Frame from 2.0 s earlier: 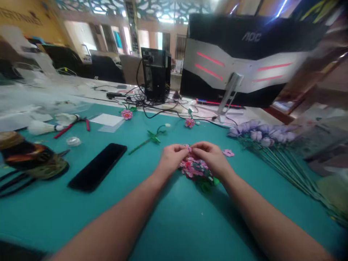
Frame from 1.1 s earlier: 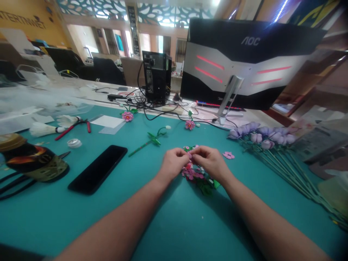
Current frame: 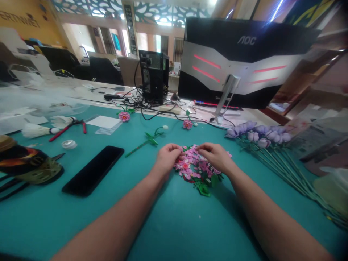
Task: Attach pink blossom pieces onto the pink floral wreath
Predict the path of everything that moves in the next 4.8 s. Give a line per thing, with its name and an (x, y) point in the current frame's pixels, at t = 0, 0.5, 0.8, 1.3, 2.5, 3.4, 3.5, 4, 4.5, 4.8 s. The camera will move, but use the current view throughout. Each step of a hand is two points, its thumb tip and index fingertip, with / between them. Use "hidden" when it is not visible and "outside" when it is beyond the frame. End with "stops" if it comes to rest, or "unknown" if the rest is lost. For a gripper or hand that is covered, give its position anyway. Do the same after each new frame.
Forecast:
left hand: (183, 150)/(182, 150) (183, 150)/(181, 148) (182, 151)/(181, 147) (184, 150)/(184, 146) (184, 151)/(185, 147) (185, 153)/(186, 147) (186, 152)/(187, 147) (187, 151)/(186, 149) (189, 152)/(188, 150) (190, 153)/(189, 150)
right hand: (199, 151)/(196, 152) (205, 151)/(201, 152) (212, 152)/(203, 152) (200, 158)/(194, 158) (193, 164)/(193, 166) (192, 153)/(191, 153) (190, 154)/(191, 153) (189, 153)/(190, 152) stops

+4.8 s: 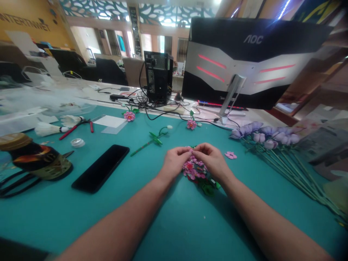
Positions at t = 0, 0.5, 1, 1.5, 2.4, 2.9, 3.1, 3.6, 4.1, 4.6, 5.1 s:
right hand: (192, 151)/(195, 152) (193, 150)/(196, 152) (193, 151)/(196, 153) (192, 152)/(195, 153) (193, 153)/(196, 154) (192, 154)/(191, 151) (193, 155)/(191, 152) (195, 155)/(190, 152) (203, 148)/(198, 147) (202, 155)/(197, 157) (204, 164)/(201, 166)

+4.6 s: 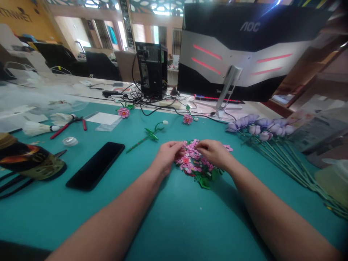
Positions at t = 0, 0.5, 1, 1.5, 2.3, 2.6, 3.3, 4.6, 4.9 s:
right hand: (197, 149)/(193, 151) (200, 158)/(197, 160) (198, 159)/(198, 161) (195, 145)/(191, 148) (192, 149)/(189, 147) (192, 148)/(191, 147) (190, 146)/(191, 148) stops

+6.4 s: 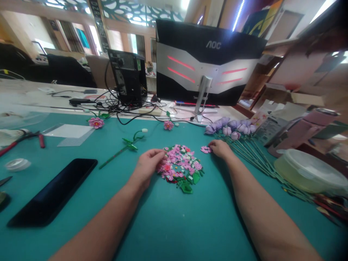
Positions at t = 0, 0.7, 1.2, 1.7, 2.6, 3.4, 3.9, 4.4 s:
small pink blossom piece: hidden hidden hidden hidden (171, 156) (164, 152) stops
left hand: (167, 153)/(166, 153) (165, 151)/(164, 156) (162, 147)/(162, 160) (163, 149)/(164, 159) (174, 157)/(173, 158) (165, 150)/(164, 154) stops
right hand: (211, 146)/(208, 146) (206, 142)/(201, 144) (196, 151)/(193, 150) (194, 155)/(192, 155) (169, 158)/(174, 158) (189, 149)/(187, 151) (177, 162)/(174, 163) (175, 165)/(174, 167)

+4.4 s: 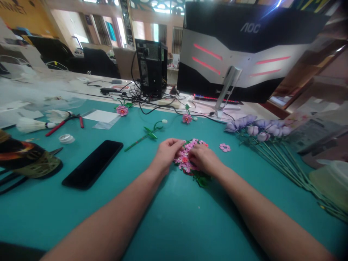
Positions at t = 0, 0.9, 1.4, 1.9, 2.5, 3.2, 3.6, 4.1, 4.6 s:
small pink blossom piece: (183, 143) (183, 143) (188, 145) (188, 146) (188, 145) (188, 146) stops
left hand: (186, 141)/(183, 145) (188, 142)/(184, 145) (190, 146)/(188, 149) (191, 147)/(188, 149) (189, 145)/(189, 147) (189, 147)/(189, 147) (188, 147)/(190, 147) stops
right hand: (192, 158)/(190, 159) (195, 159)/(194, 159) (192, 148)/(191, 148) (192, 147)/(187, 148) (190, 145)/(193, 145) (189, 148)/(189, 147) stops

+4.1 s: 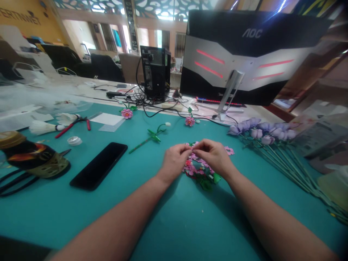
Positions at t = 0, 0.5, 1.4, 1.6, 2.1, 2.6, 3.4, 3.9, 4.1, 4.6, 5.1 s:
small pink blossom piece: (192, 150) (192, 150) (193, 152) (193, 152) (193, 149) (192, 148) (191, 147) (187, 145) stops
left hand: (191, 151)/(194, 151) (192, 151)/(195, 152) (193, 152)/(194, 154) (194, 152)/(194, 154) (194, 149)/(193, 151) (193, 148)/(192, 150) (192, 146)/(191, 148) (189, 144)/(187, 146) stops
right hand: (194, 151)/(193, 151) (194, 152)/(194, 151) (193, 153)/(195, 152) (194, 152)/(195, 152) (196, 147)/(194, 147) (194, 149)/(193, 149) (196, 148)/(195, 151) (198, 158)/(193, 159) (199, 159)/(193, 160) (198, 159)/(197, 159) (197, 158)/(192, 157)

